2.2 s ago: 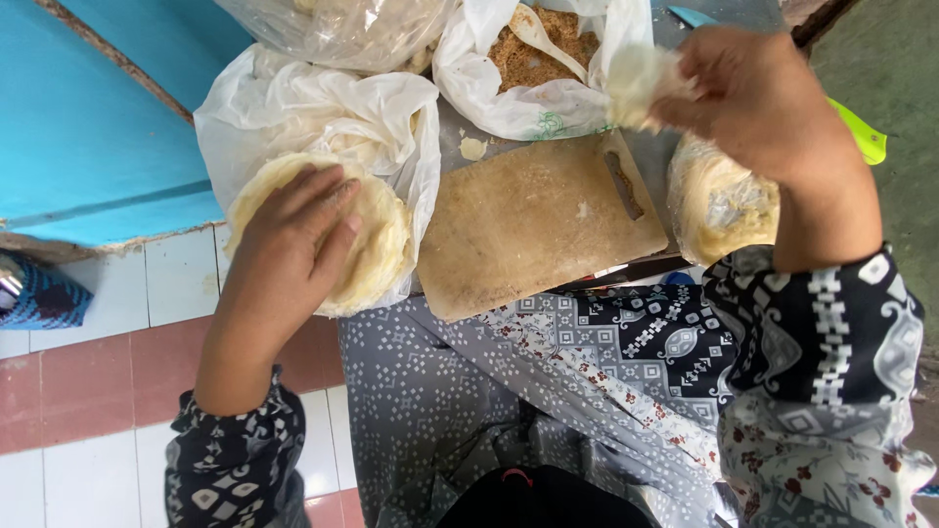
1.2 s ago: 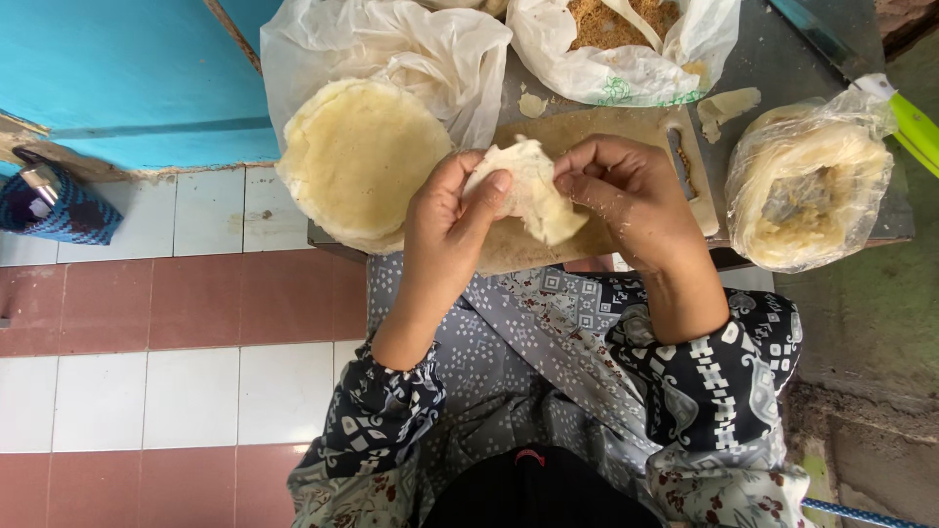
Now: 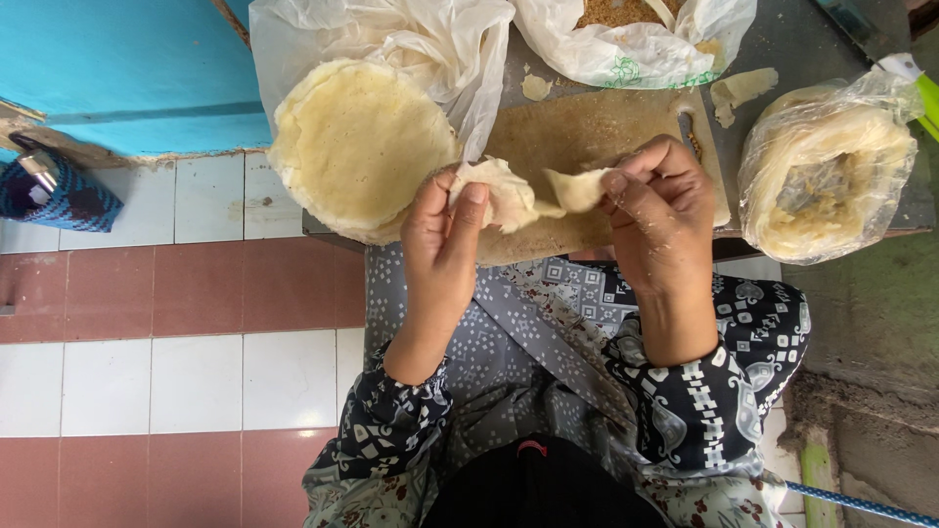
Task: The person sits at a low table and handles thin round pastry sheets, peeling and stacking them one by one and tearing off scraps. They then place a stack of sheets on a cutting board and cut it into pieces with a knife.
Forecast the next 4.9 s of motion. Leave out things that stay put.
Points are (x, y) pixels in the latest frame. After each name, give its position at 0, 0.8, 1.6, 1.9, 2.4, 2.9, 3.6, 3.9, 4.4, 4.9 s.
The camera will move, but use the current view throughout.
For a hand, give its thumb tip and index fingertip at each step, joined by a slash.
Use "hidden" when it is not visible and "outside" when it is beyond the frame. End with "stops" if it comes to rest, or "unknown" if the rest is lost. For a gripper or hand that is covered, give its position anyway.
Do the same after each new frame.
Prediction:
thick stack of round pastry sheets: (362, 147) (362, 147) (362, 147) (362, 147) (362, 147) (362, 147) (347, 114) (350, 113) (351, 103) (348, 88)
white plastic bag for pastry sheets: (389, 47) (389, 47) (389, 47) (389, 47) (389, 47) (389, 47) (389, 47) (389, 47) (389, 47) (372, 3)
torn pastry scrap: (499, 194) (516, 179) (518, 186) (523, 190) (656, 109) (654, 107) stops
left hand: (480, 191)/(489, 169) (480, 167)/(497, 143) (495, 189)/(501, 151) (499, 191)/(511, 154) (638, 152)/(652, 102) (338, 188)/(321, 161) (307, 177)/(301, 171) (335, 222)/(354, 216) (347, 193)/(373, 197) (373, 180)/(362, 170)
right hand: (615, 176)/(626, 177) (578, 217)/(578, 192) (611, 157)/(616, 153) (682, 112)/(681, 114) (734, 99)/(733, 97) (661, 127)/(658, 127) (385, 220)/(340, 152) (398, 211)/(345, 149) (403, 190)/(342, 119) (412, 164)/(343, 91)

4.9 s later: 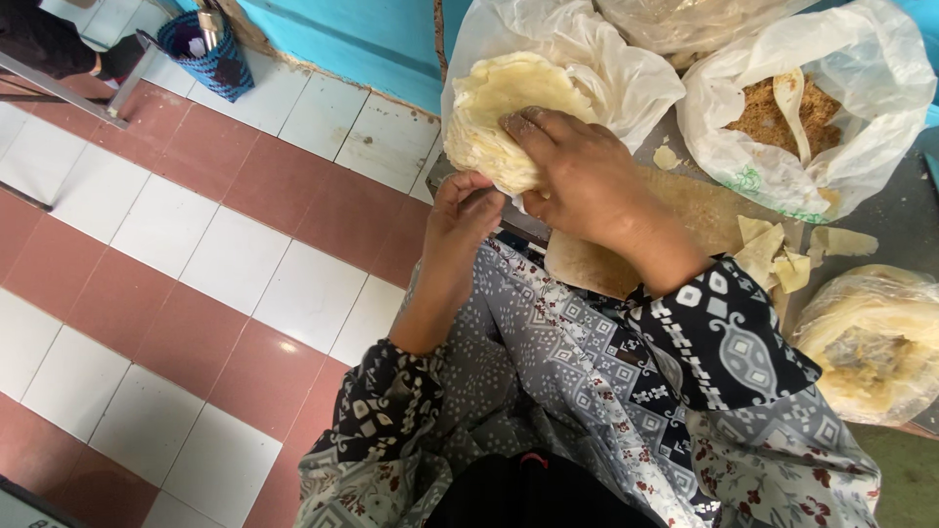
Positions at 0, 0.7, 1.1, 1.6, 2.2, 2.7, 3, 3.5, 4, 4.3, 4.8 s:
thick stack of round pastry sheets: (516, 120) (520, 110) (520, 103) (561, 73) (844, 92) (831, 197) (828, 214) (542, 137) (584, 116) (519, 102) (505, 119)
white plastic bag for pastry sheets: (565, 62) (565, 83) (570, 92) (554, 143) (559, 144) (545, 157) (526, 154) (462, 164) (521, 157) (524, 150) (483, 171)
left hand: (493, 194)/(487, 181) (525, 186)/(486, 154) (531, 198)/(496, 142) (514, 219)/(476, 162) (470, 223)/(411, 163) (533, 85)/(542, 75) (487, 66)/(490, 65) outside/(456, 7) (530, 1)/(532, 46) outside/(457, 30) (410, 46)/(418, 41)
right hand: (531, 198)/(511, 120) (549, 171)/(532, 89) (541, 178)/(539, 68) (581, 73)/(606, 43) (832, 113)/(860, 104) (846, 169)/(878, 159) (858, 179)/(900, 166) (589, 119)/(588, 102) (583, 80)/(594, 65) (494, 154)/(490, 103) (499, 180)/(493, 105)

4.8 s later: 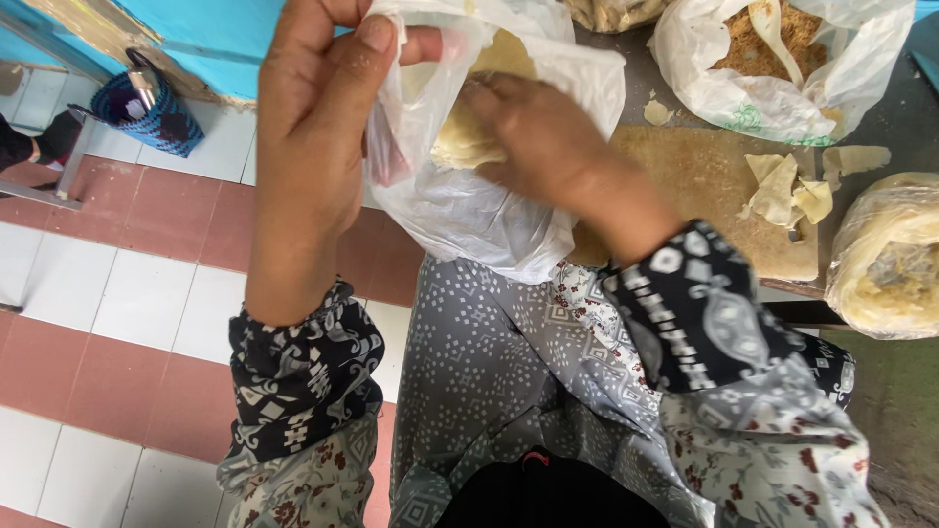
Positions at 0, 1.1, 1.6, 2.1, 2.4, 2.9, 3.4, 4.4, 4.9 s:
thick stack of round pastry sheets: (481, 100) (480, 135) (480, 98) hidden hidden hidden (460, 71) stops
thin stack of round pastry sheets: hidden hidden (525, 123) (540, 114) (582, 189) (682, 450) outside (700, 158) (696, 178)
white plastic bag for pastry sheets: (491, 147) (477, 126) (472, 124) (490, 135) (492, 118) (565, 174) (486, 125) stops
left hand: (382, 21)/(388, 16) (470, 104)/(448, 75) (513, 164)/(491, 105) (509, 179)/(483, 155) (477, 185)/(469, 136) (652, 127)/(655, 12) (543, 176)/(550, 135) (613, 255)/(589, 213) (649, 142)/(653, 162)
right hand: (489, 165)/(468, 87) (505, 116)/(513, 100) (468, 65)/(468, 37) (513, 52)/(511, 40) (633, 163)/(617, 135) (748, 456)/(717, 415) outside (687, 229)/(693, 179) (737, 228)/(732, 186)

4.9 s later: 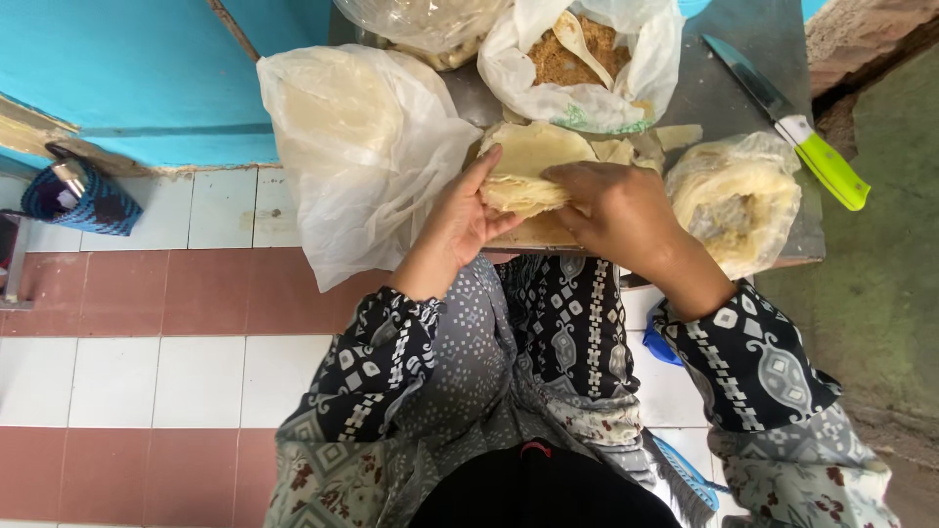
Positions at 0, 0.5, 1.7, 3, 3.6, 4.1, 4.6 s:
thin stack of round pastry sheets: (534, 169) (537, 198) (564, 131) (522, 171) stops
knife with green handle: (789, 125) (789, 125) (789, 125) (773, 122) (849, 307) (593, 226) (559, 206)
left hand: (492, 147)/(513, 159) (499, 195)/(485, 184) (525, 139)/(495, 41) (525, 182)/(510, 132) (533, 193)/(522, 139) (629, 505)/(671, 487) (573, 498)/(607, 497)
right hand: (564, 203)/(550, 172) (535, 272)/(530, 233) (592, 191)/(586, 185) (785, 150)/(792, 112) (813, 283)/(818, 270) (593, 256)/(611, 233) (557, 236)/(582, 198)

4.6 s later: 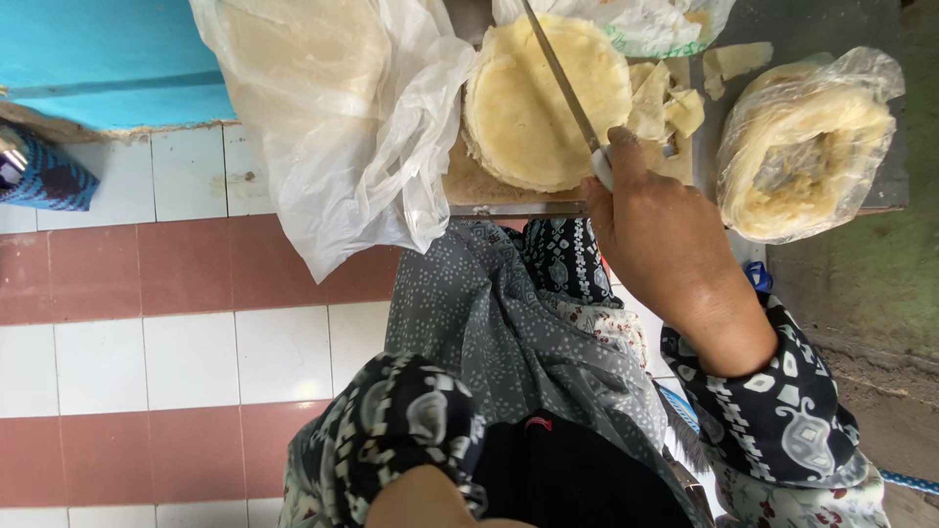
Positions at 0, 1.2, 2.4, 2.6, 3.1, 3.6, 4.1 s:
knife with green handle: (596, 151) (664, 132) (588, 179) (587, 177) (586, 164) stops
left hand: (640, 519)/(682, 515) outside (428, 91)/(433, 50) (419, 85)/(419, 44) (519, 112)/(493, 51) (526, 112)/(500, 46) (528, 116)/(501, 48)
right hand: (593, 189)/(624, 139) (660, 218)/(685, 130) (571, 246)/(579, 167) (577, 260)/(578, 169) (571, 236)/(581, 162) (579, 249)/(589, 173) (579, 246)/(586, 170)

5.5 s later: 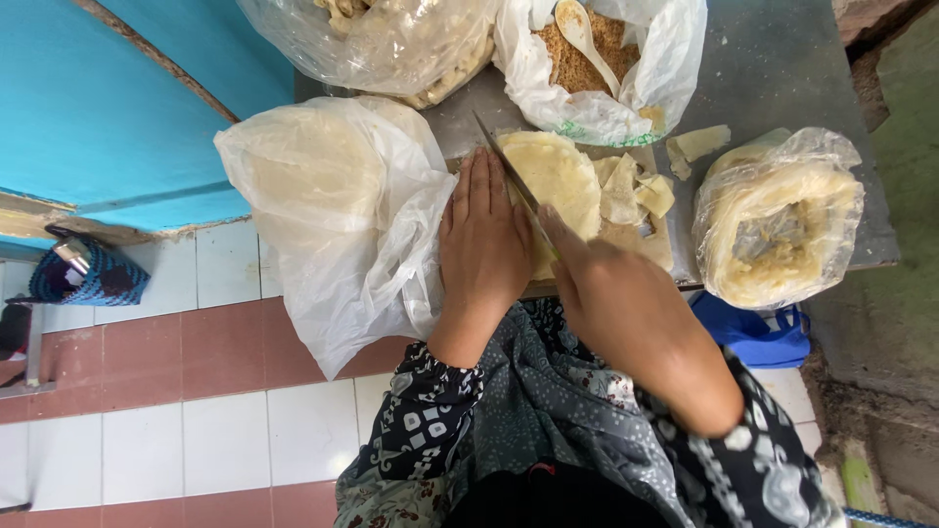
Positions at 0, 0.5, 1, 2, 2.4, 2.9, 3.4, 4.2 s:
knife with green handle: (538, 214) (549, 240) (552, 244) (557, 257) (565, 278) (582, 308) (656, 382) (557, 246)
left hand: (520, 207)/(488, 153) (521, 208)/(489, 154) (518, 206)/(487, 154) (537, 243)/(502, 188) (533, 239)/(505, 187) (533, 236)/(505, 184) (535, 234)/(506, 178) (512, 191)/(481, 148)
right hand: (561, 270)/(551, 207) (567, 298)/(558, 230) (572, 313)/(567, 247) (568, 317)/(565, 252) (582, 347)/(580, 286) (602, 374)/(599, 309) (665, 452)/(671, 374) (581, 314)/(570, 239)

